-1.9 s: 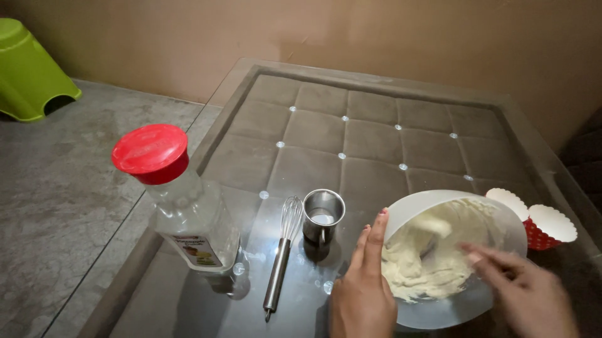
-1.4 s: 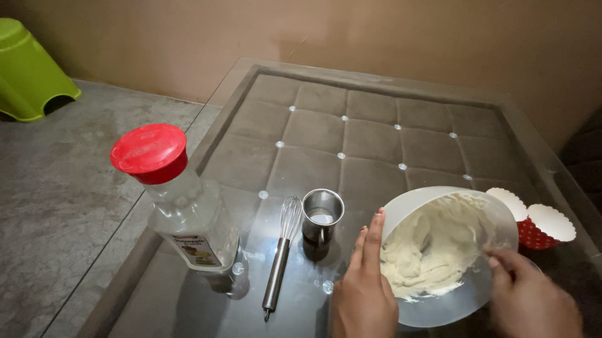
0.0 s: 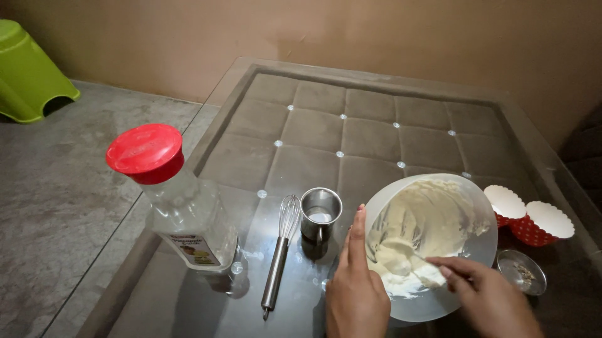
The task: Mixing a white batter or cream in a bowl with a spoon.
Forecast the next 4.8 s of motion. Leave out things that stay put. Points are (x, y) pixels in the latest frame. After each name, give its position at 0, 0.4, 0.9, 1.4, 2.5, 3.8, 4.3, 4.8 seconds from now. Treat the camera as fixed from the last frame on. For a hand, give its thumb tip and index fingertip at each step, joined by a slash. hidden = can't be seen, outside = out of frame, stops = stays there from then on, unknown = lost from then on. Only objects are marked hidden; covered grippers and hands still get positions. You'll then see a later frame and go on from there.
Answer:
metal spoon: (414, 256) (407, 276) (428, 220) (459, 258) (454, 235) (416, 257) (409, 273) (442, 218)
right hand: (449, 263)/(439, 252) (433, 284)/(425, 280) (450, 250)/(439, 237) (470, 292)/(461, 274) (464, 267)/(466, 259) (448, 263)/(446, 258) (427, 290)/(429, 282) (450, 252)/(448, 241)

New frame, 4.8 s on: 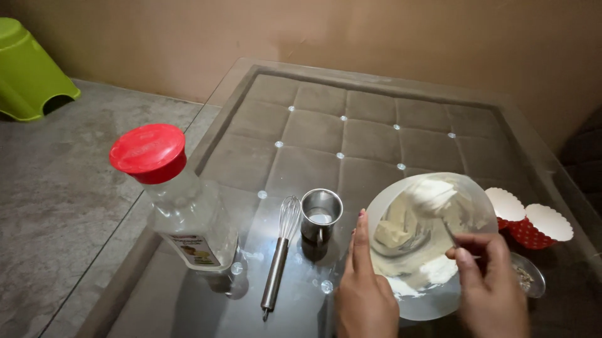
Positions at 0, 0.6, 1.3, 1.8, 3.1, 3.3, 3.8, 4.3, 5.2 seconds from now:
translucent white mixing bowl: (431, 245) (432, 248) (421, 236) (425, 239) (423, 241) (428, 243) (425, 239) (434, 244) (437, 246)
metal spoon: (444, 222) (463, 254) (463, 209) (460, 259) (415, 282) (400, 261) (425, 252) (453, 250) (409, 263)
left hand: (370, 275)/(359, 211) (369, 276)/(360, 208) (368, 272)/(349, 209) (371, 273)/(356, 207) (387, 278)/(370, 215) (396, 276)/(371, 216) (366, 272)/(351, 209) (369, 272)/(360, 206) (373, 275)/(365, 206)
right hand: (453, 256)/(450, 245) (466, 274)/(466, 271) (463, 247)/(464, 237) (463, 278)/(468, 268) (428, 288)/(434, 284) (415, 278)/(414, 273) (453, 257)/(456, 253) (465, 271)/(458, 260) (433, 274)/(431, 266)

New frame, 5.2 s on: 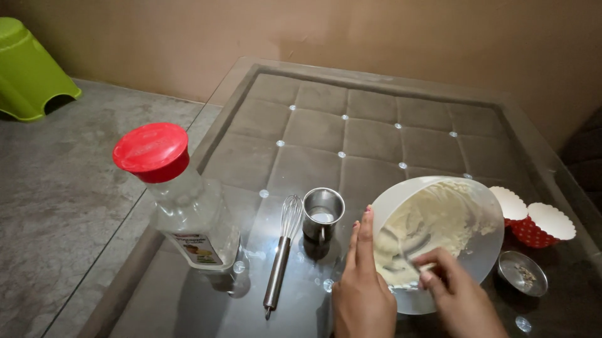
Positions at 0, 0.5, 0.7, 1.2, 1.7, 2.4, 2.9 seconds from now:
translucent white mixing bowl: (435, 243) (432, 243) (435, 244) (434, 242) (434, 242) (447, 244) (439, 243)
metal spoon: (407, 260) (421, 279) (398, 265) (408, 275) (431, 282) (417, 242) (444, 226)
right hand: (431, 271)/(429, 263) (436, 288)/(436, 280) (411, 276)/(411, 275) (426, 277)/(432, 279) (437, 287)/(440, 282) (435, 257)/(437, 249) (458, 245)/(457, 240)

